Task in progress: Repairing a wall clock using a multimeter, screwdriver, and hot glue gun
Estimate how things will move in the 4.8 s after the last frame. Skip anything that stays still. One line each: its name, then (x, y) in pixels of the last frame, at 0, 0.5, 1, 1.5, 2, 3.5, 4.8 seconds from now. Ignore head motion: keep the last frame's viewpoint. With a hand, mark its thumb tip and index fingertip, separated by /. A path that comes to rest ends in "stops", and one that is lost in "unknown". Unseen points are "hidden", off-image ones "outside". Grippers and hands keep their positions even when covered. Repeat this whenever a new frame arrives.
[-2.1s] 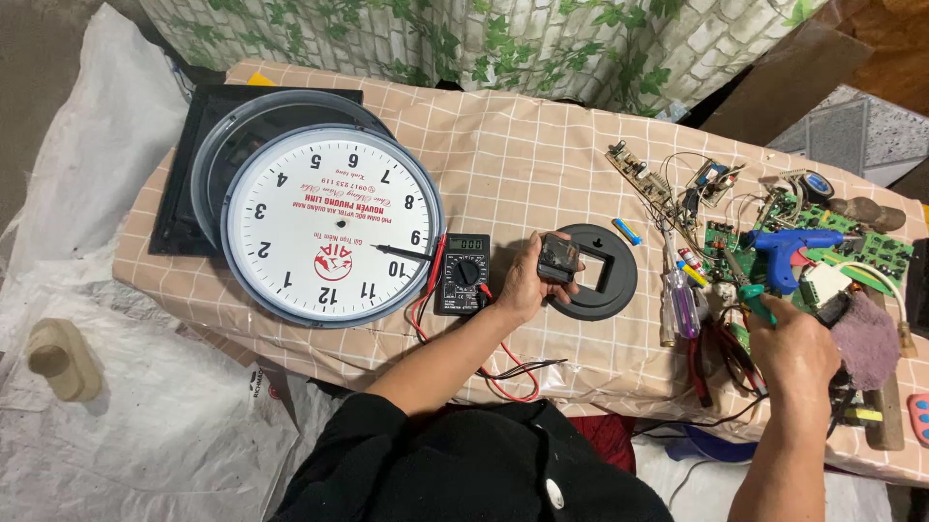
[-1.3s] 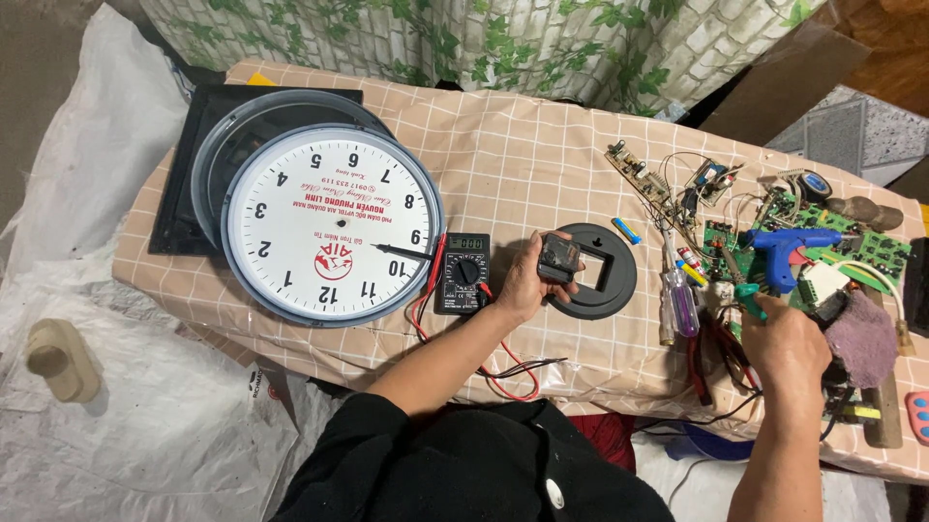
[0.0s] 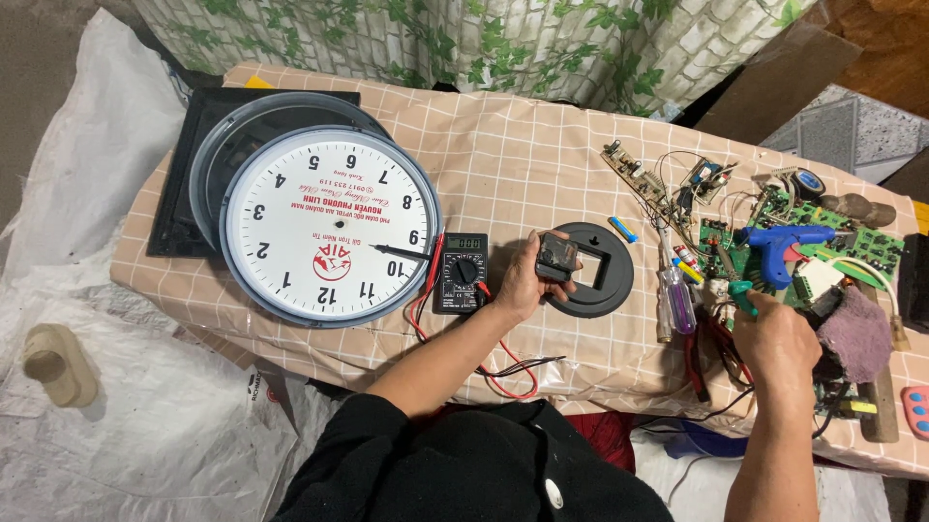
green-handled soldering iron: (740, 290) (741, 289) (741, 290) (747, 293) (648, 322) (631, 329) (634, 333)
right hand: (745, 314)/(749, 294) (745, 312)/(751, 294) (744, 310)/(750, 294) (752, 316)/(760, 299) (668, 362)/(664, 326) (652, 362)/(646, 328) (657, 367)/(647, 330)

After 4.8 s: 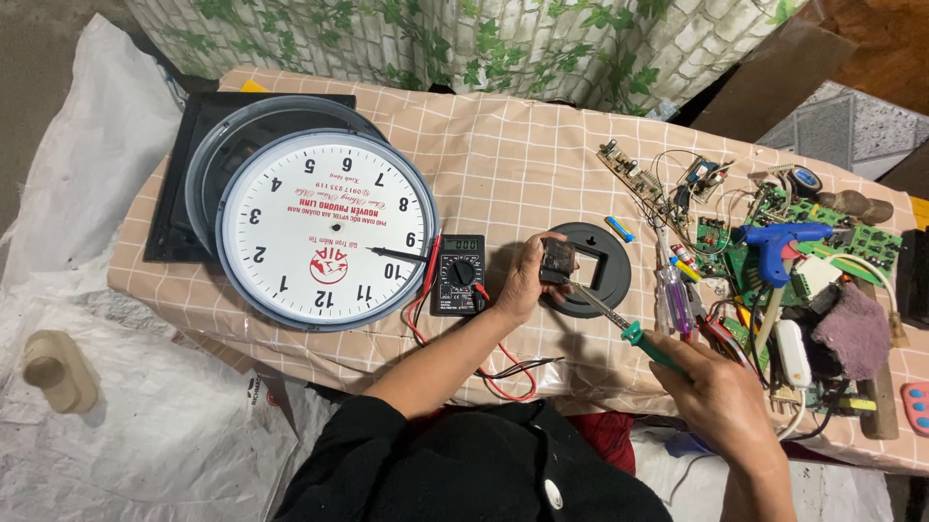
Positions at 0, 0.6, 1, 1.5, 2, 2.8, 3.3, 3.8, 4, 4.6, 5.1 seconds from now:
green-handled soldering iron: (633, 334) (754, 298) (749, 288) (746, 287) (745, 288) (743, 288) (742, 289) (755, 298) (679, 317) (608, 324) (605, 324)
right hand: (656, 367)/(646, 331) (759, 322)/(768, 305) (758, 307)/(763, 291) (754, 310)/(758, 291) (750, 313)/(757, 292) (750, 314)/(755, 294) (750, 311)/(755, 293) (757, 324)/(769, 304) (690, 359)/(693, 318) (628, 361)/(622, 324) (625, 359)/(619, 323)

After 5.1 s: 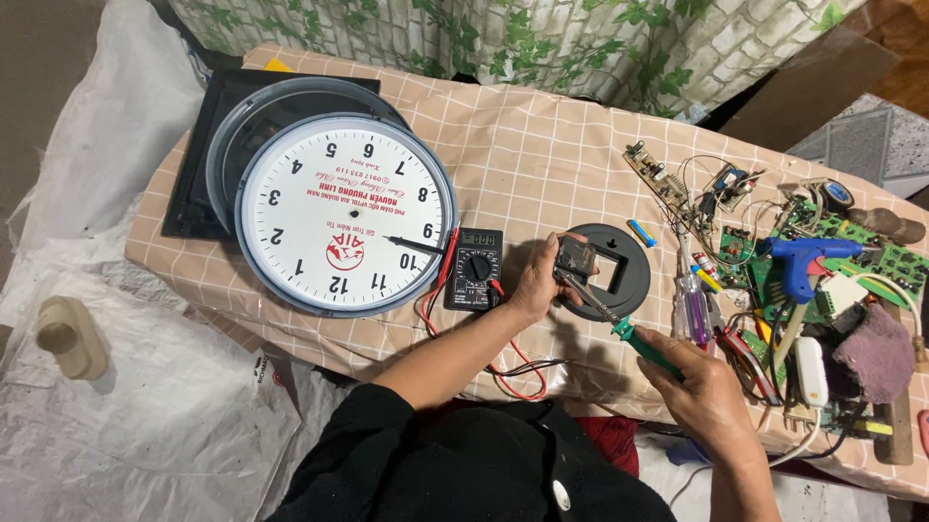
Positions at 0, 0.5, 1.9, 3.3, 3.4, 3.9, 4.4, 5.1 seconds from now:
green-handled soldering iron: (624, 329) (624, 331) (623, 332) (623, 332) (623, 332) (654, 326) (774, 310) (767, 305)
right hand: (643, 367)/(639, 330) (643, 368)/(639, 330) (642, 370)/(637, 331) (643, 370)/(637, 332) (643, 369)/(637, 331) (670, 367)/(669, 329) (776, 333)/(787, 316) (767, 328)/(781, 312)

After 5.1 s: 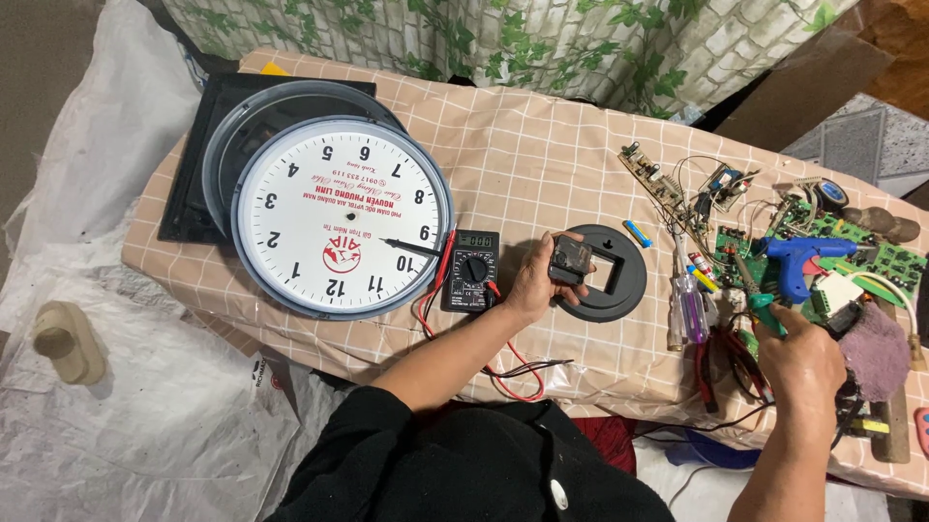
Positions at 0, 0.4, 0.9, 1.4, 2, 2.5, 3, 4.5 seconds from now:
small black clock movement: (569, 261) (570, 260) (570, 261) (571, 261) (570, 258) (525, 245) (561, 259) (567, 266)
green-handled soldering iron: (761, 303) (759, 303) (758, 302) (756, 302) (759, 298) (648, 296) (634, 342) (633, 340)
left hand: (548, 235)/(580, 240) (549, 235)/(581, 240) (549, 235)/(580, 239) (549, 235)/(582, 240) (550, 235)/(579, 237) (498, 222)/(532, 221) (535, 235)/(569, 237) (546, 246)/(569, 241)
right hand: (760, 326)/(774, 310) (759, 325)/(771, 309) (756, 324)/(769, 308) (757, 322)/(769, 306) (762, 319)/(773, 304) (661, 332)/(657, 295) (645, 377)/(642, 343) (648, 377)/(646, 347)

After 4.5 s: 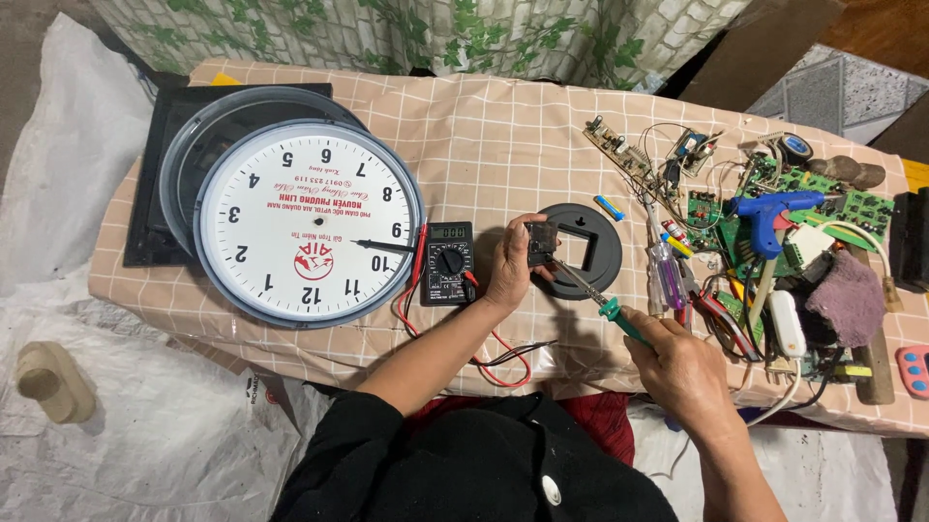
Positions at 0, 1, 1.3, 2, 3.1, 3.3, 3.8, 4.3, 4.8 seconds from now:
green-handled soldering iron: (611, 309) (611, 309) (611, 309) (618, 309) (739, 259) stops
right hand: (629, 343)/(625, 314) (627, 341)/(623, 313) (627, 341)/(624, 313) (641, 346)/(635, 309) (746, 282)/(751, 263) (744, 283)/(750, 263) stops

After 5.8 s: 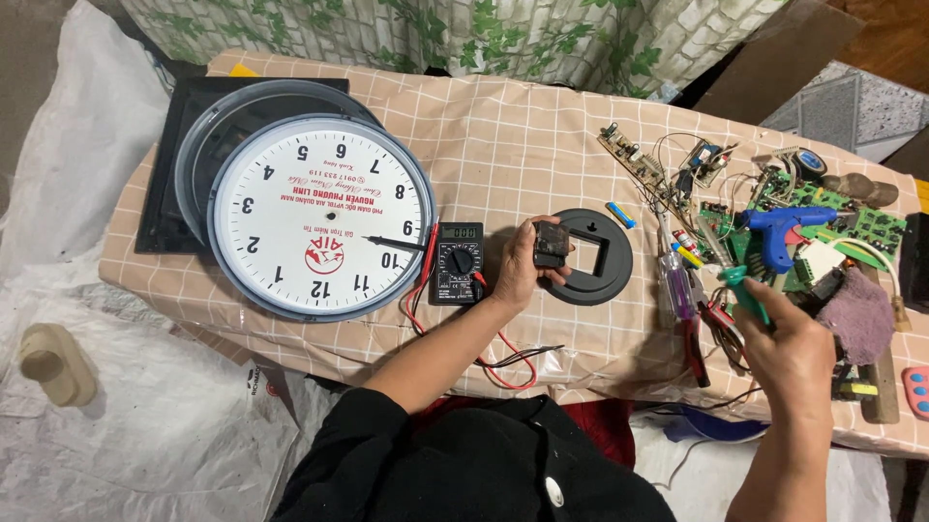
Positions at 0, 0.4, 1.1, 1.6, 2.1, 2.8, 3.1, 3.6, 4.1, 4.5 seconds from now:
green-handled soldering iron: (733, 277) (623, 314) (609, 312) stops
left hand: (527, 224)/(555, 222) (526, 222)/(559, 224) (534, 226)/(570, 232) stops
right hand: (739, 313)/(752, 283) (646, 352)/(641, 313) (630, 350)/(622, 312) stops

